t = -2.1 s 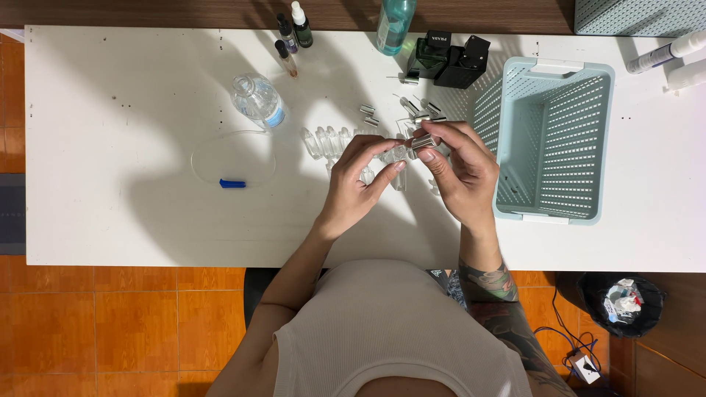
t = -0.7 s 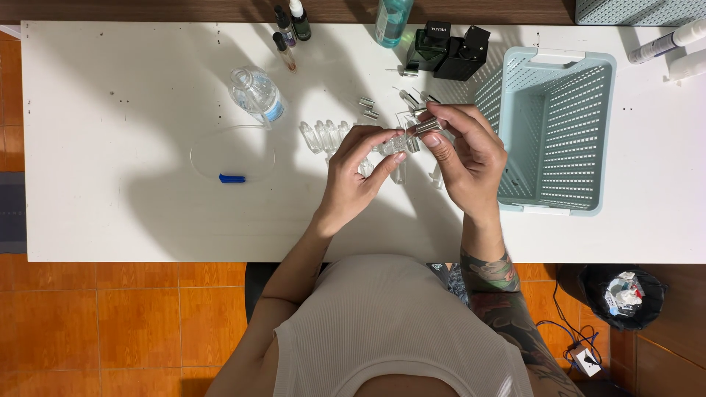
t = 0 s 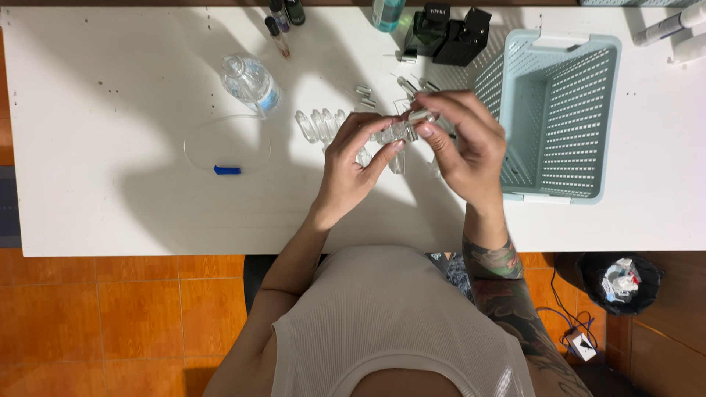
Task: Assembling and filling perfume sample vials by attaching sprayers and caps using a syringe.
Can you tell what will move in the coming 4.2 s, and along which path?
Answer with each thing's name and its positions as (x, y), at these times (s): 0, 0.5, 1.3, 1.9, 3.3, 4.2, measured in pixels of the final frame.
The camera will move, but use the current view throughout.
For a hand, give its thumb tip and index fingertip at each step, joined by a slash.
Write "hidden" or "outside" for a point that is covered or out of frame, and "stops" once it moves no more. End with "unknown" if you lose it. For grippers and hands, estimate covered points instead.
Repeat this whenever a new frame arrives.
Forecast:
clear glass sample vial: (390, 133) (392, 136) (391, 141) (390, 143) (395, 144) (403, 149)
silver vial cap: (419, 116) (410, 133) (410, 137) (409, 142) (413, 139) (420, 145)
left hand: (398, 142)/(395, 119) (397, 143)/(398, 119) (398, 147)/(398, 125) (398, 149)/(398, 127) (400, 151)/(398, 131) (408, 157)/(404, 138)
right hand: (419, 122)/(424, 95) (392, 140)/(399, 120) (402, 141)/(398, 125) (401, 147)/(393, 126) (396, 146)/(401, 131) (407, 153)/(409, 130)

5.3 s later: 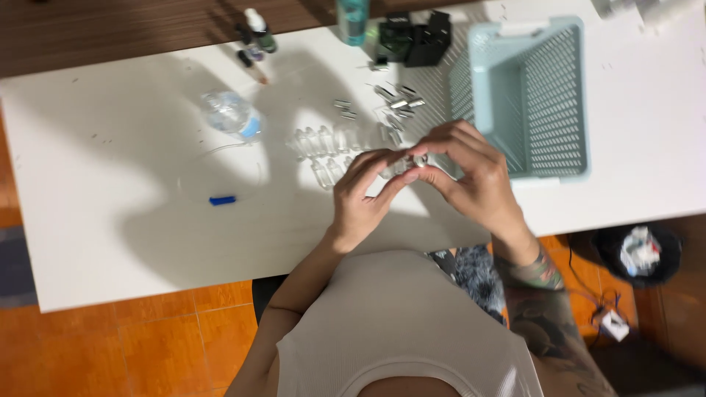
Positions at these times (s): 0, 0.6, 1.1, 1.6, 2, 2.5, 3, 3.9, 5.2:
clear glass sample vial: (402, 165) (485, 65) (480, 69) (480, 71) (471, 72) stops
silver vial cap: (420, 160) (501, 57) (486, 66) (486, 67) (475, 68) stops
plastic syringe: hidden (431, 152) (431, 152) (431, 152) (431, 152) (431, 152) (431, 152) (432, 143) (387, 146)
clear tube with blue clamp: (223, 201) (223, 201) (223, 201) (223, 201) (223, 201) (223, 201) (223, 201) (213, 197) (297, 185)
left hand: (413, 175)/(400, 147) (373, 168)/(361, 146) (362, 167)/(349, 144) (359, 170)/(346, 145) (344, 173)/(329, 149) (336, 177)/(321, 154) (296, 169)/(282, 150) (261, 175)/(257, 180) (320, 156)/(326, 152)
right hand: (408, 167)/(415, 149) (491, 64)/(492, 54) (473, 80)/(474, 63) (474, 82)/(477, 61) (532, 97)/(543, 100) (554, 205)/(540, 201) (570, 278)/(530, 258) (412, 163)/(422, 148) (374, 155)/(376, 136)

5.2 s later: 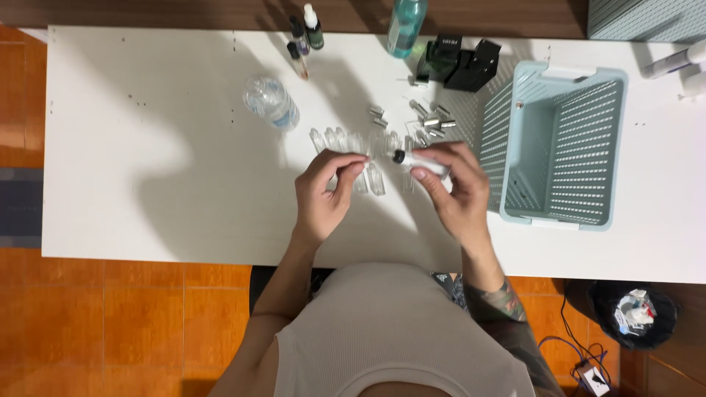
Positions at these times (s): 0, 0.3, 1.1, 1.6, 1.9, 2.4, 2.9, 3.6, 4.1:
plastic syringe: (422, 164) (419, 165) (423, 170) (424, 173) (427, 175) (428, 176) (425, 182) (425, 184) (434, 180)
clear tube with blue clamp: (331, 185) (338, 183) (340, 191) (345, 192) (348, 194) (350, 193) stops
left hand: (361, 162)/(367, 159) (367, 160)/(374, 156) (373, 166)/(379, 160) (377, 170)/(386, 165) (381, 172)/(390, 167) (381, 170)/(386, 164) (378, 165)/(388, 169) (379, 165)/(390, 172) (388, 169)/(391, 162)
right hand: (410, 171)/(416, 153) (414, 168)/(418, 153) (418, 171)/(416, 159) (422, 174)/(418, 164) (426, 174)/(422, 165) (423, 177)/(420, 164) (421, 181)/(416, 170) (420, 184)/(418, 172) (429, 181)/(428, 169)

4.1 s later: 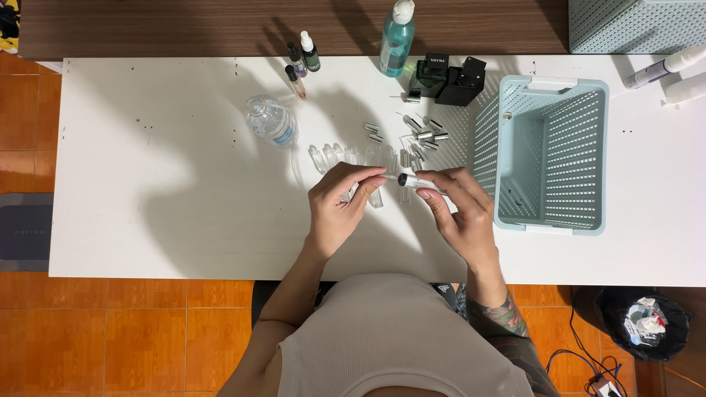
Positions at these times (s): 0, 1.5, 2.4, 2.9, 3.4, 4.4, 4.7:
plastic syringe: (425, 185) (427, 188) (445, 180) stops
clear tube with blue clamp: (347, 197) (350, 202) (356, 188) (360, 182) (355, 179) (345, 183) (338, 177)
left hand: (381, 177)/(383, 170) (387, 187)/(390, 182) (365, 191)/(370, 184) (359, 189)/(367, 166) (352, 189)/(356, 164) (343, 191)/(341, 161) (329, 188)/(332, 170)
right hand: (421, 187)/(419, 175) (424, 190)/(424, 179) (442, 183)/(442, 169) stops

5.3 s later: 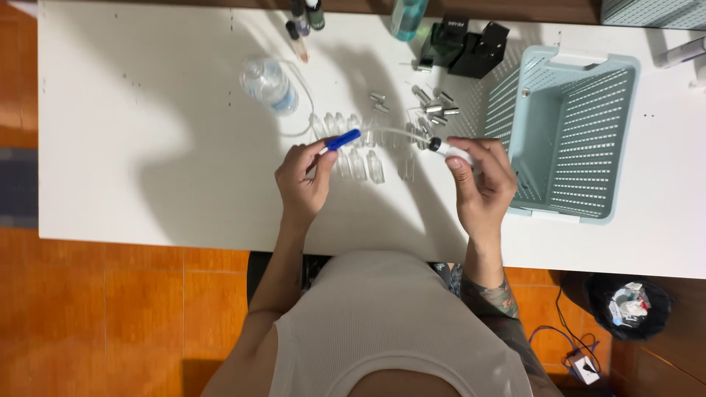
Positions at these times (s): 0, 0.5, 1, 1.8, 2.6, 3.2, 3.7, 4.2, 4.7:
plastic syringe: (455, 152) (429, 165) (391, 173) (358, 176) (358, 173) (358, 172) (355, 170) (350, 170) (348, 170)
clear tube with blue clamp: (343, 140) (327, 139) (312, 172) (275, 159) (278, 149) (281, 150) (281, 148) (276, 147) (273, 145)
left hand: (333, 154)/(328, 144) (323, 151)/(323, 158) (346, 204)/(334, 185) (334, 176)/(362, 158) (329, 164)/(358, 157) (330, 163)/(359, 156) (326, 159)/(354, 154) (318, 160)/(346, 153) (314, 157)/(343, 151)
right hand: (449, 158)/(451, 144) (424, 167)/(424, 150) (396, 172)/(391, 151) (381, 194)/(374, 196) (380, 194)/(379, 206) (380, 194)/(384, 210) (382, 195)/(382, 209) (380, 199)/(379, 210) (383, 201)/(379, 211)

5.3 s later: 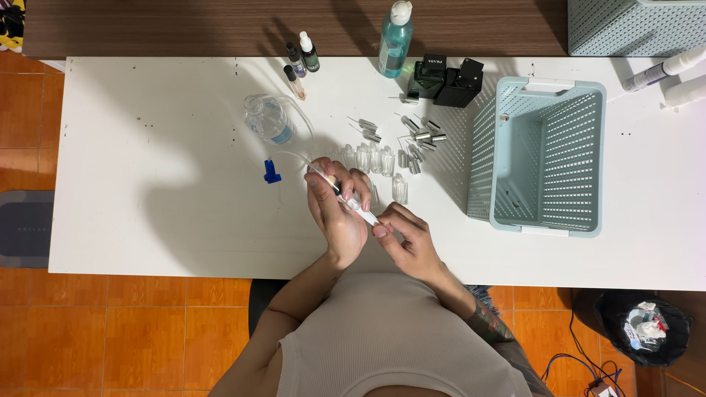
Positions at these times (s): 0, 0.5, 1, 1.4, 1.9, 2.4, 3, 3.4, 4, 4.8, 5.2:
plastic syringe: (342, 195) (343, 198) (342, 199) (349, 191) (353, 186) (352, 184) (353, 183) (354, 186) (363, 188) (373, 191) (373, 190)
clear tube with blue clamp: (271, 171) (270, 173) (269, 174) (274, 167) (280, 156) (277, 150) (279, 143) (283, 135) (285, 144) (301, 146) (301, 147)
left hand: (307, 180)/(334, 174) (306, 182)/(332, 174) (306, 183)/(333, 175) (311, 173)/(340, 167) (313, 164)/(342, 158) (310, 159)/(340, 154) (311, 151)/(341, 149) (324, 163)/(355, 156) (335, 170)/(362, 173) (348, 175)/(374, 177) (349, 174)/(374, 178)

